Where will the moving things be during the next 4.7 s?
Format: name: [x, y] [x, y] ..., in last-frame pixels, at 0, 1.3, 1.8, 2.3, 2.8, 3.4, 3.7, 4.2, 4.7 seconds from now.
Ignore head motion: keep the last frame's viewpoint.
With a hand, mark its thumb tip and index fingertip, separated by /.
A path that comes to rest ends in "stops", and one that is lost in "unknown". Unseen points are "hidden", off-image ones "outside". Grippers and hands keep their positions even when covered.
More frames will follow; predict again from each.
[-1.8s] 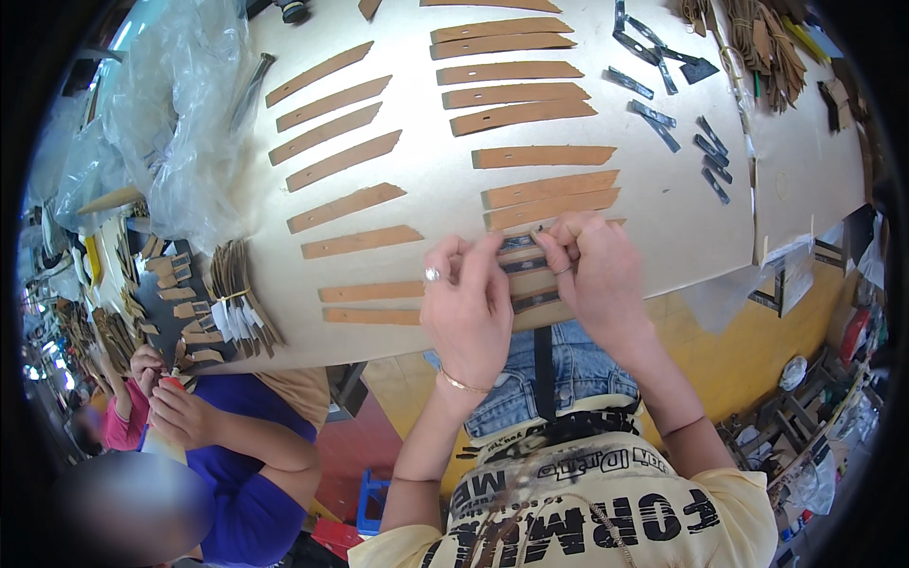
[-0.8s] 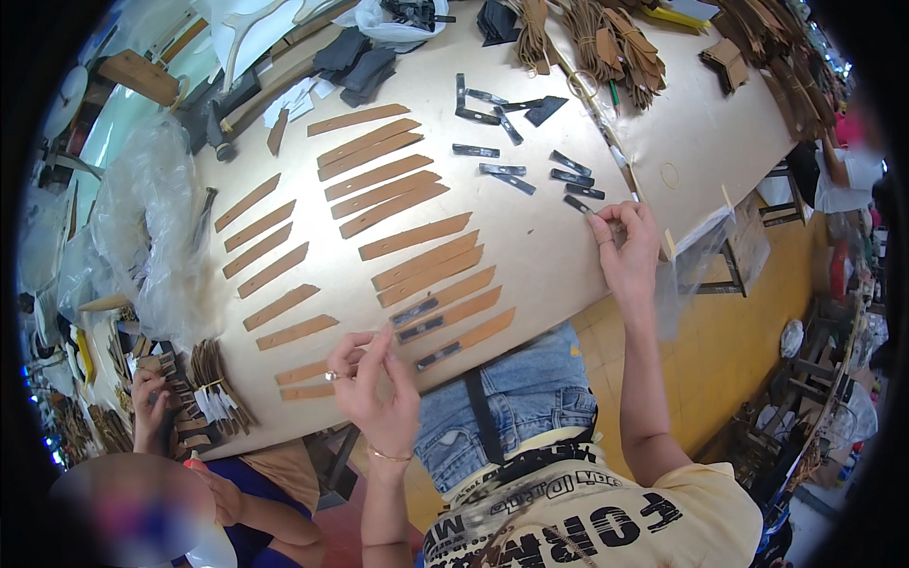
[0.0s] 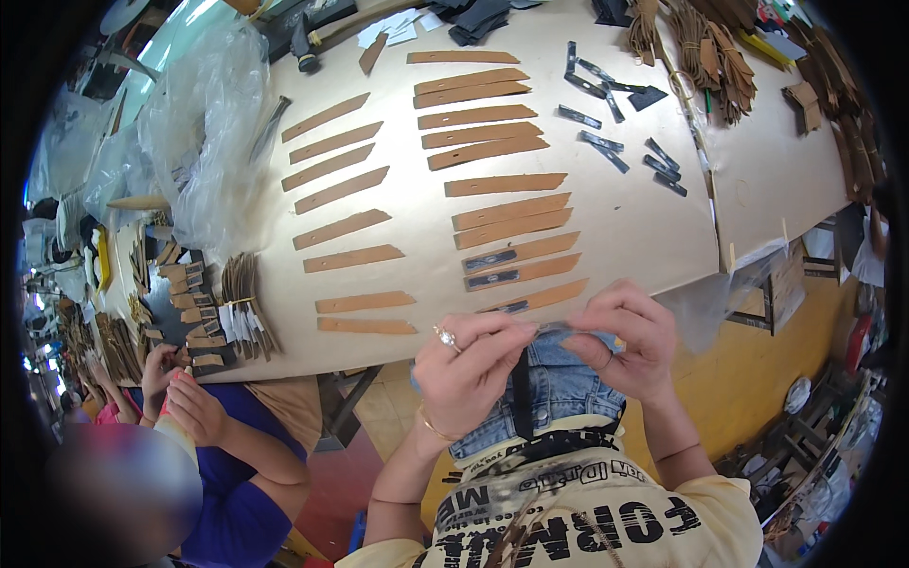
short black strip: [551, 328] [542, 323] [560, 330] [529, 318] [555, 398] [501, 271] [490, 240] stops
left hand: [522, 340]/[529, 324] [542, 351]/[545, 334] [534, 340]/[536, 326] [520, 335]/[521, 325] [541, 378]/[560, 387] [488, 282]/[478, 264] [472, 245]/[463, 239] stops
right hand: [560, 343]/[568, 315] [560, 344]/[565, 335] [593, 315]/[589, 311] [741, 306]/[744, 307] [568, 363]/[536, 373] [526, 268]/[533, 224] [514, 239]/[527, 190] [512, 235]/[528, 197] [508, 238]/[524, 203]

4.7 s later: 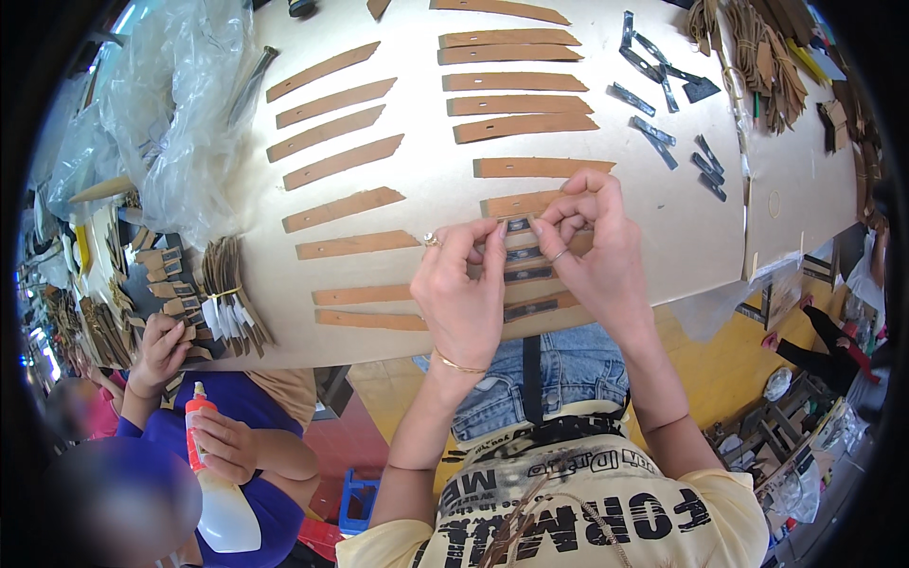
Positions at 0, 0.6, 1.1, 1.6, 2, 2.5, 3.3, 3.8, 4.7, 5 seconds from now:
short black strip: [712, 187] [712, 187] [712, 187] [712, 187] [712, 187] [708, 178] [613, 302] [516, 216] [514, 206] [514, 206]
left hand: [500, 232]/[491, 228] [470, 270]/[494, 229] [474, 257]/[485, 221] outside outside outside [569, 289]/[564, 275] [495, 214]/[487, 215] stops
right hand: [538, 226]/[563, 189] [547, 234]/[535, 208] [637, 239]/[628, 217] [696, 216]/[700, 208] [696, 179]/[718, 171] [697, 180]/[701, 177] [622, 279]/[614, 271] [537, 207]/[543, 204] [537, 203]/[546, 196] [535, 201]/[546, 197]

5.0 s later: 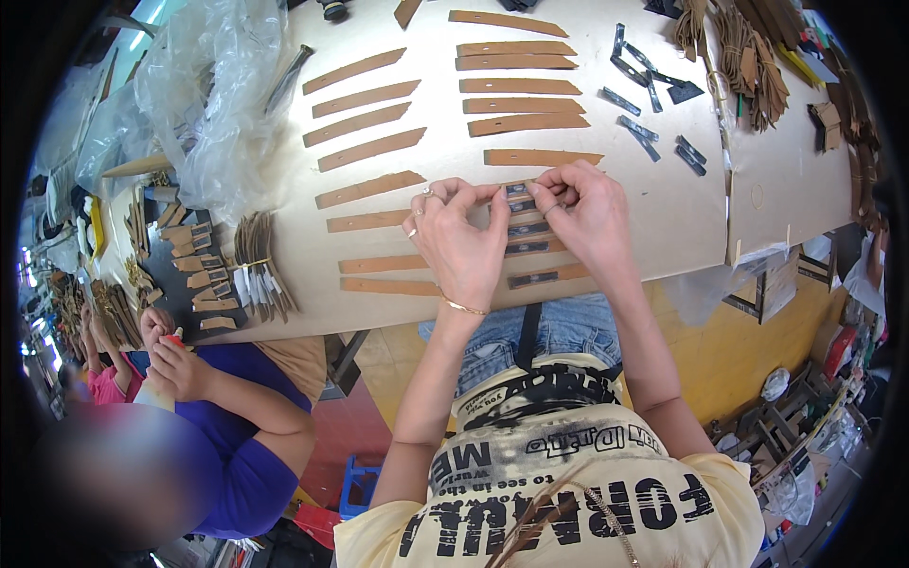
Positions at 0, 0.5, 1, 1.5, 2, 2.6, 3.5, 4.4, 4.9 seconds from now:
short black strip: [638, 128] [638, 128] [638, 128] [657, 184] [588, 245] [514, 157] stops
left hand: [500, 195]/[492, 194] [472, 226]/[487, 192] [470, 215]/[483, 184] [575, 225]/[574, 181] [563, 249]/[566, 236] [493, 154]/[479, 157] [493, 156]/[479, 153] [471, 191]/[484, 156] [539, 235]/[545, 210]
right hand: [535, 188]/[545, 185] [542, 186]/[559, 158] [649, 169]/[663, 162] [663, 196]/[669, 198] [594, 250]/[600, 229] [534, 156]/[547, 127] [535, 157]/[557, 132] [625, 160]/[635, 128] [659, 165]/[688, 130]

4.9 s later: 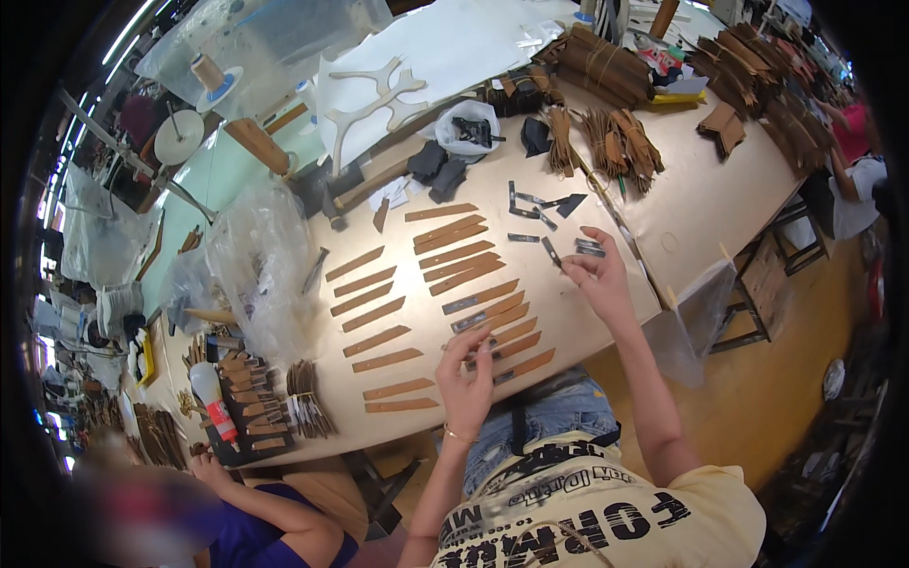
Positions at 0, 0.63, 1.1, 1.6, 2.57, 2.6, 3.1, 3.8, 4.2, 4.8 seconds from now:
short black strip: [552, 253] [497, 351] [470, 343] [433, 313] [445, 288] stops
left hand: [488, 345]/[487, 328] [498, 355]/[502, 356] [462, 349]/[460, 338] [423, 323]/[414, 317] [447, 305]/[438, 294] [447, 304]/[437, 293] [448, 303]/[434, 292] [449, 302]/[437, 290] [446, 304]/[438, 293] [445, 327]/[448, 298]
right hand: [567, 267]/[582, 231] [509, 368]/[505, 350] [501, 353]/[483, 328] [466, 331]/[471, 288] [469, 294]/[472, 275] stops

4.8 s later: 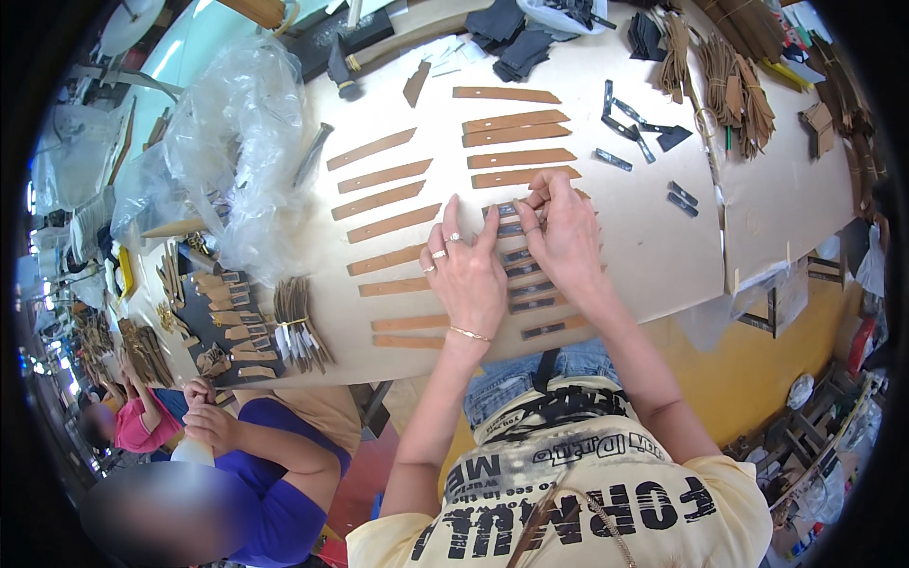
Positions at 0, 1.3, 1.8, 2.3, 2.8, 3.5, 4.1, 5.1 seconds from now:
short black strip: [612, 159] [611, 174] [655, 287] [596, 311] [556, 289] [553, 288] [512, 216] [500, 186]
left hand: [484, 244]/[493, 208] [549, 236]/[546, 211] [625, 274]/[628, 270] [562, 294]/[574, 293] [520, 277]/[534, 279] [529, 281]/[539, 257] [482, 213]/[464, 178] [489, 192]/[485, 191]
right hand: [525, 206]/[534, 187] [626, 183]/[621, 182] [661, 284]/[658, 272] [648, 302]/[656, 291] [757, 283]/[758, 292] [572, 292]/[554, 262] [535, 223]/[533, 218] [523, 188]/[526, 159]

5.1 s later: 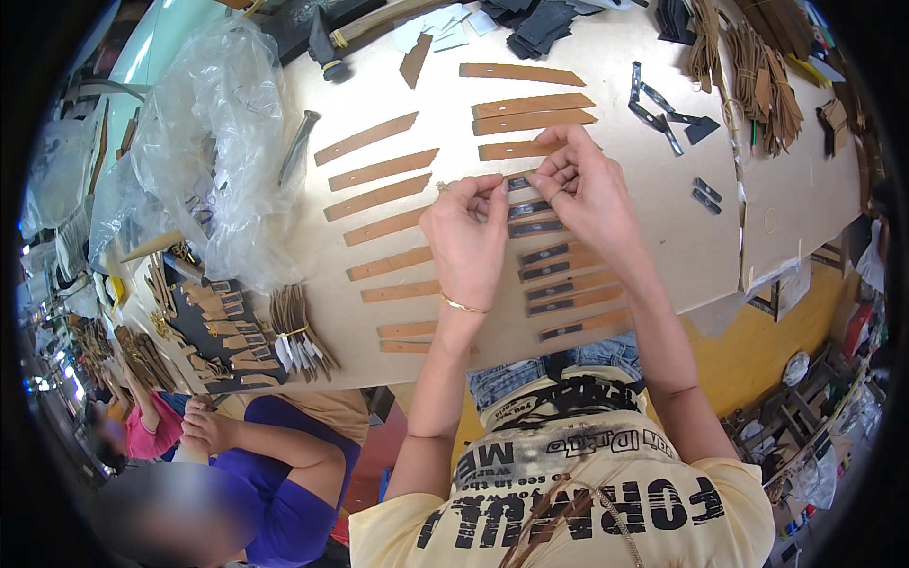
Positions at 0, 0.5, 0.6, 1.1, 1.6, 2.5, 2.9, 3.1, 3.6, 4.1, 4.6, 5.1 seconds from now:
short black strip: [648, 118] [648, 118] [648, 118] [648, 118] [648, 118] [648, 118] [648, 118] [649, 115] [585, 223] [540, 188] [518, 156] [516, 154]
left hand: [501, 183]/[497, 181] [502, 182]/[497, 180] [502, 181]/[497, 181] [501, 181]/[496, 181] [498, 184]/[491, 178] [491, 214]/[497, 182] [470, 196]/[485, 171] [494, 202]/[503, 177] [549, 208]/[558, 211] [523, 189]/[522, 190] [501, 158]/[488, 158] [497, 160]/[489, 166]
right hand: [540, 179]/[543, 147] [541, 175]/[550, 143] [541, 174]/[552, 142] [541, 172]/[554, 146] [539, 172]/[553, 146] [548, 160]/[569, 139] [663, 143]/[683, 133] [647, 119]/[659, 106] [593, 231]/[583, 218] [547, 188]/[546, 182] [537, 155]/[547, 150] [535, 149]/[549, 152]

